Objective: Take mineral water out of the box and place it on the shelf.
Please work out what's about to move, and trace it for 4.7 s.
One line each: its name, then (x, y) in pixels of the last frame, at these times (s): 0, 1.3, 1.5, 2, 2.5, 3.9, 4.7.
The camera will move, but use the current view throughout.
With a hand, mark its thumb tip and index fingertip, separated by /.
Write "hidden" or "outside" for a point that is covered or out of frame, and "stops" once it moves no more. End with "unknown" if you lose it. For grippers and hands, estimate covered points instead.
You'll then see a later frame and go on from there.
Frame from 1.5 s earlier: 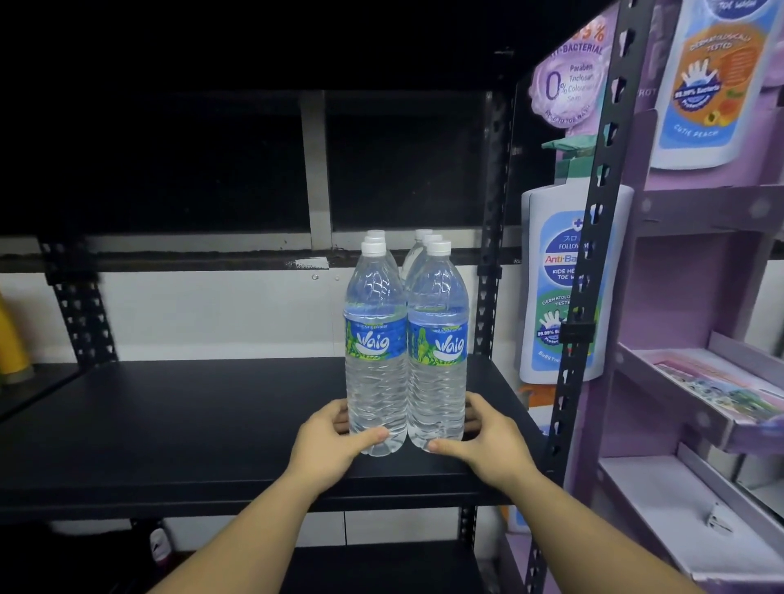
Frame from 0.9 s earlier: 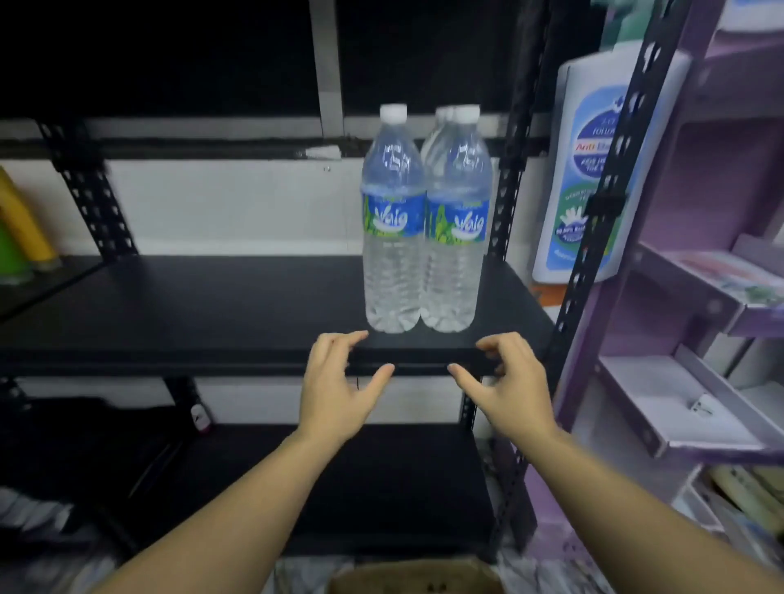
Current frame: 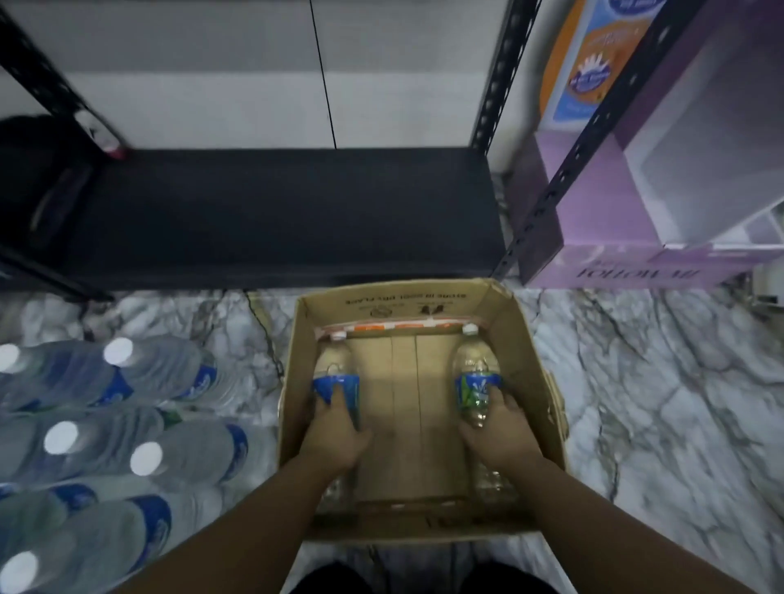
clear water bottle with blue label: (336, 410) (380, 415) (378, 417) (379, 448) (382, 479) hidden hidden
clear water bottle with blue label: (480, 404) (432, 414) (434, 416) (473, 443) (461, 465) hidden hidden
left hand: (371, 424)/(339, 386) (407, 425)/(368, 405) (400, 428)/(379, 418) (396, 432)/(378, 428) (404, 460)/(379, 457) unknown
right hand: (457, 425)/(487, 391) (404, 440)/(428, 419) (418, 442)/(438, 422) (452, 448)/(464, 440) (440, 467)/(452, 452) unknown

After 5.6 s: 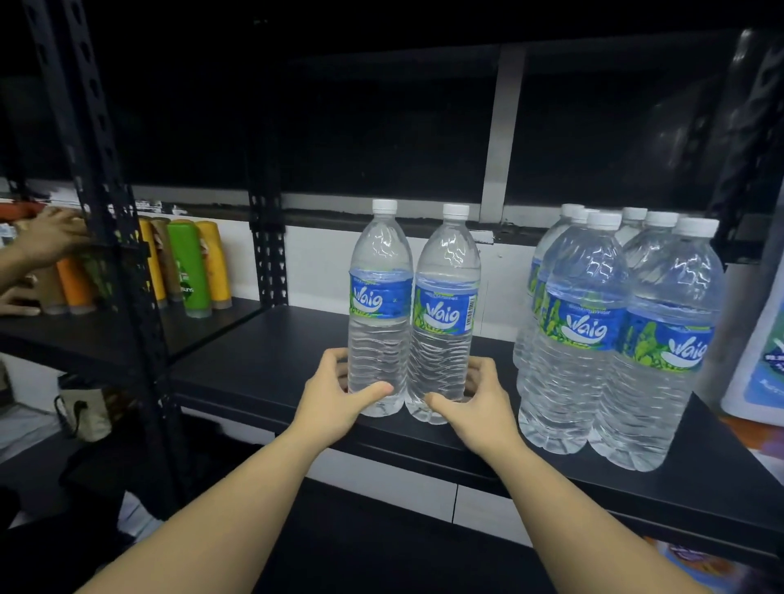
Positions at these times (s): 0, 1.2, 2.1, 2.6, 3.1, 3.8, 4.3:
clear water bottle with blue label: (380, 310) (290, 285) (308, 262) stops
clear water bottle with blue label: (443, 316) (350, 292) (351, 267) stops
left hand: (389, 389)/(356, 354) (307, 356)/(290, 330) (320, 320)/(306, 301) (319, 316)/(306, 296) (319, 315)/(305, 304) (317, 313)/(303, 300) (315, 334)/(293, 317)
right hand: (423, 399)/(457, 362) (337, 372)/(365, 336) (343, 330)/(364, 311) (342, 325)/(369, 316) (340, 324)/(365, 313) (337, 331)/(363, 315) (331, 374)/(355, 356)

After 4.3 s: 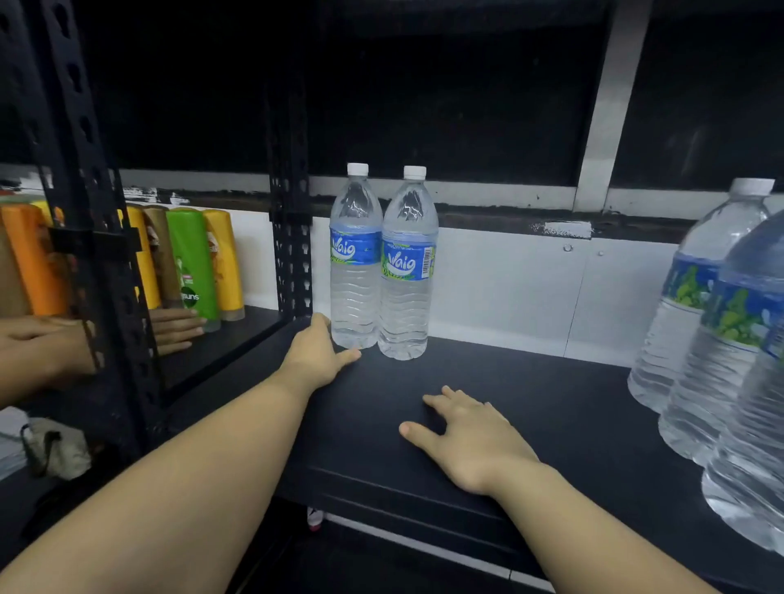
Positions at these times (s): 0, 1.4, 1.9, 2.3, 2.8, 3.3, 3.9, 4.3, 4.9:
left hand: (359, 355)/(329, 331) outside/(375, 580) outside/(354, 493) outside/(335, 575) outside outside outside outside outside
right hand: (403, 417)/(423, 387) outside outside/(493, 507) outside/(471, 591) outside outside outside outside outside

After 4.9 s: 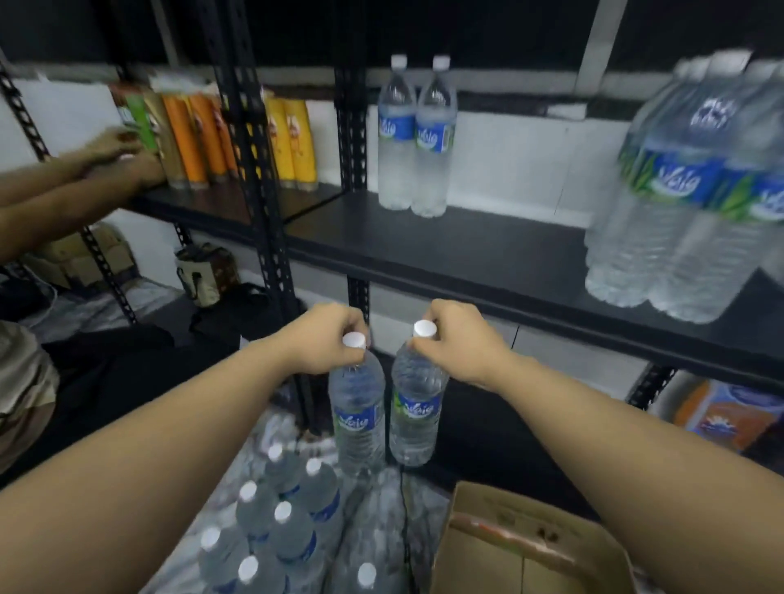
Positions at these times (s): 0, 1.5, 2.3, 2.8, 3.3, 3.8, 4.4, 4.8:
clear water bottle with blue label: (358, 408) (400, 172) (395, 168) (372, 159) (377, 152) stops
clear water bottle with blue label: (416, 396) (456, 179) (449, 178) (416, 166) (419, 161) stops
left hand: (362, 356)/(358, 346) (425, 90)/(404, 70) (410, 223)/(385, 195) (379, 204)/(356, 186) (382, 202)/(359, 169) (382, 207)/(360, 198) stops
right hand: (412, 340)/(433, 336) (456, 92)/(474, 87) (423, 241)/(454, 211) (391, 219)/(423, 195) (393, 218)/(421, 189) (404, 223)/(425, 200) (405, 219)/(429, 198) (399, 220)/(428, 202)

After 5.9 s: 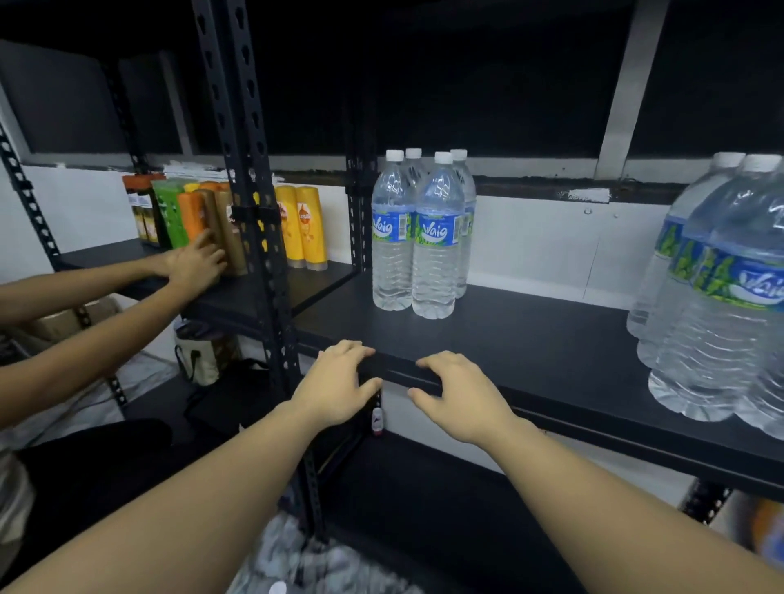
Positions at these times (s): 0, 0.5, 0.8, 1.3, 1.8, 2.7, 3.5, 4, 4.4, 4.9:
clear water bottle with blue label: hidden outside outside outside outside (395, 489) (438, 258) (455, 266) stops
clear water bottle with blue label: hidden outside outside outside outside (495, 525) (515, 262) (519, 274) stops
left hand: (381, 376)/(371, 347) (353, 555)/(333, 499) outside outside outside (399, 407)/(399, 401) (452, 136)/(450, 139) (473, 166)/(465, 156) (469, 182)/(443, 166) (467, 311)/(437, 277)
right hand: (410, 385)/(418, 356) (383, 550)/(386, 494) outside outside outside (478, 428)/(492, 425) (506, 124)/(534, 130) (513, 159)/(529, 174) (516, 168)/(527, 151) (499, 302)/(534, 250)

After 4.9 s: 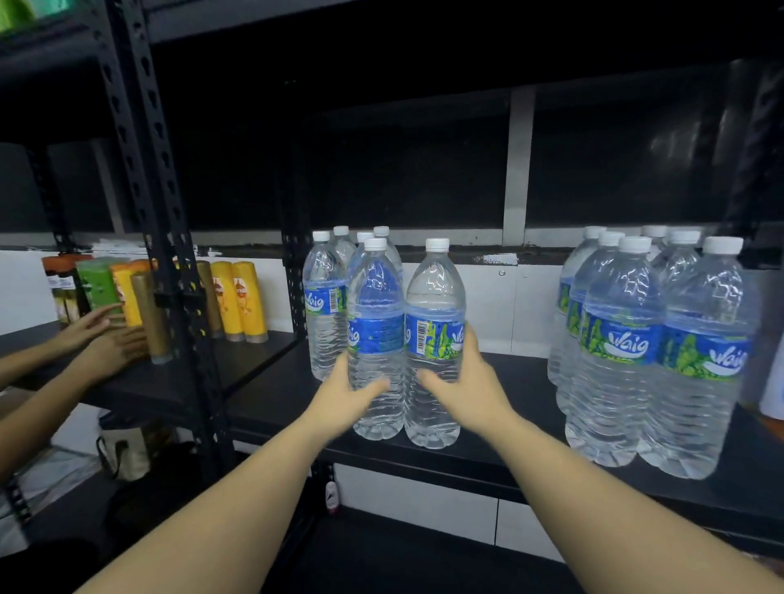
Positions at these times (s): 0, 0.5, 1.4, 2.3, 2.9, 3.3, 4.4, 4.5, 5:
clear water bottle with blue label: (376, 340) (376, 341) (374, 338) (306, 329) (299, 324) (300, 323) stops
clear water bottle with blue label: (434, 345) (434, 344) (432, 342) (355, 330) (343, 328) (342, 326) (350, 323) stops
left hand: (392, 384)/(365, 350) (387, 413)/(356, 364) (386, 412)/(354, 367) (317, 394)/(288, 358) (309, 387)/(283, 366) (306, 392)/(283, 364) (310, 387)/(288, 357) (310, 385)/(287, 356) (310, 397)/(289, 367)
right hand: (419, 373)/(447, 321) (418, 426)/(452, 379) (414, 427)/(450, 392) (332, 410)/(372, 376) (325, 407)/(359, 378) (325, 403)/(356, 382) (339, 399)/(365, 379) stops

